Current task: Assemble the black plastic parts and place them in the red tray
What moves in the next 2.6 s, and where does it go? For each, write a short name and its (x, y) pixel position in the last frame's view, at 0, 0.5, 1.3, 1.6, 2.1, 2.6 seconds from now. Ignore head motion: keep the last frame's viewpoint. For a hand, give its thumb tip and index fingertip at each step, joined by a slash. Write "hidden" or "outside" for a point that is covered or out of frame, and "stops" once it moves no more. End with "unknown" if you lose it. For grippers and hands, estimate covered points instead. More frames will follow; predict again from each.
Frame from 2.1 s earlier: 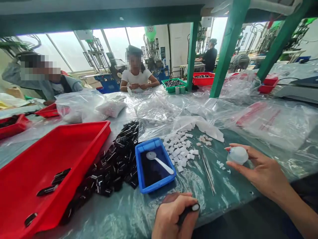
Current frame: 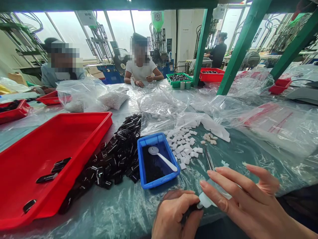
small translucent glue bottle: (213, 194) (213, 193) (215, 192) (215, 192) (227, 179) (253, 151)
black plastic shell: (194, 208) (194, 209) (195, 207) (195, 207) (195, 207) (191, 198)
left hand: (197, 209)/(203, 204) (198, 209)/(205, 207) (197, 211)/(204, 205) (198, 211)/(205, 205) (196, 209)/(203, 203) (195, 204)/(197, 196)
right hand: (228, 207)/(202, 187) (229, 205)/(200, 190) (230, 196)/(204, 185) (231, 198)/(204, 189) (239, 171)/(221, 166) (242, 152)/(242, 145)

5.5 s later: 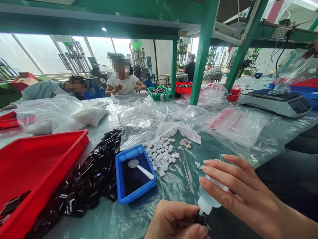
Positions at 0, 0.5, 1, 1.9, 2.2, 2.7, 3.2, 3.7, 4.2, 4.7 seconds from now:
small translucent glue bottle: (212, 193) (211, 193) (210, 166) (216, 152) stops
black plastic shell: hidden hidden hidden (168, 201) (169, 206) (171, 208) stops
small off-white insert: hidden hidden hidden hidden hidden hidden (182, 186) (174, 203) (173, 203) hidden
right hand: (226, 193)/(200, 184) (226, 192)/(201, 184) (210, 166)/(203, 154) (220, 162)/(224, 151) (189, 153)/(186, 152) (186, 149)/(188, 146) (184, 184)/(184, 188) (180, 203)/(173, 209) (182, 206)/(174, 213) (179, 204)/(173, 213)

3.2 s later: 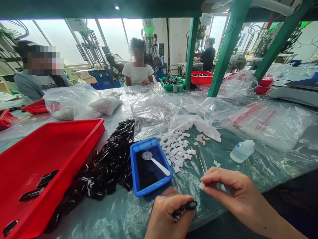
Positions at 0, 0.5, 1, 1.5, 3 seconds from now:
small off-white insert: (202, 186) (194, 203) (192, 203) hidden (190, 194)
left hand: (191, 206)/(198, 206) (192, 208)/(197, 216) (192, 207)/(200, 215) (193, 207)/(201, 216) (191, 210)/(193, 190)
right hand: (205, 183)/(204, 189) (200, 204)/(193, 211) (203, 209)/(194, 214) (201, 206)/(193, 214) (220, 185)/(210, 182)

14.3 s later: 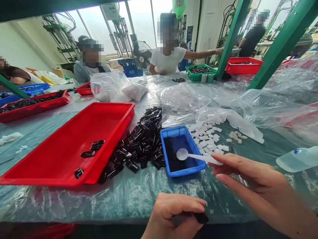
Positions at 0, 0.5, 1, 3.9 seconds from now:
small translucent glue bottle: (297, 160) (297, 160) (297, 160) (293, 170)
black plastic shell: (201, 217) (201, 210) (214, 209) (212, 202)
white plastic spoon: (196, 157) (189, 157) stops
left hand: (201, 219)/(211, 214) (204, 214)/(211, 207) (221, 220)/(219, 211) (213, 204)/(217, 209)
right hand: (224, 173)/(213, 159) (239, 178)/(231, 157) (234, 149)/(225, 146) (276, 169)/(276, 152)

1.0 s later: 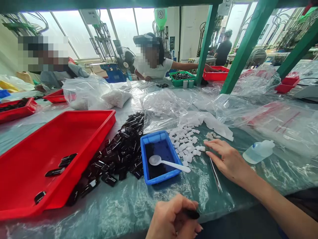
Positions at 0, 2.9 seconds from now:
small translucent glue bottle: (258, 152) (253, 164)
black plastic shell: (192, 214) (190, 206)
left hand: (198, 224)/(196, 215) (191, 209)/(194, 213)
right hand: (209, 150)/(203, 148) (240, 166)/(239, 150)

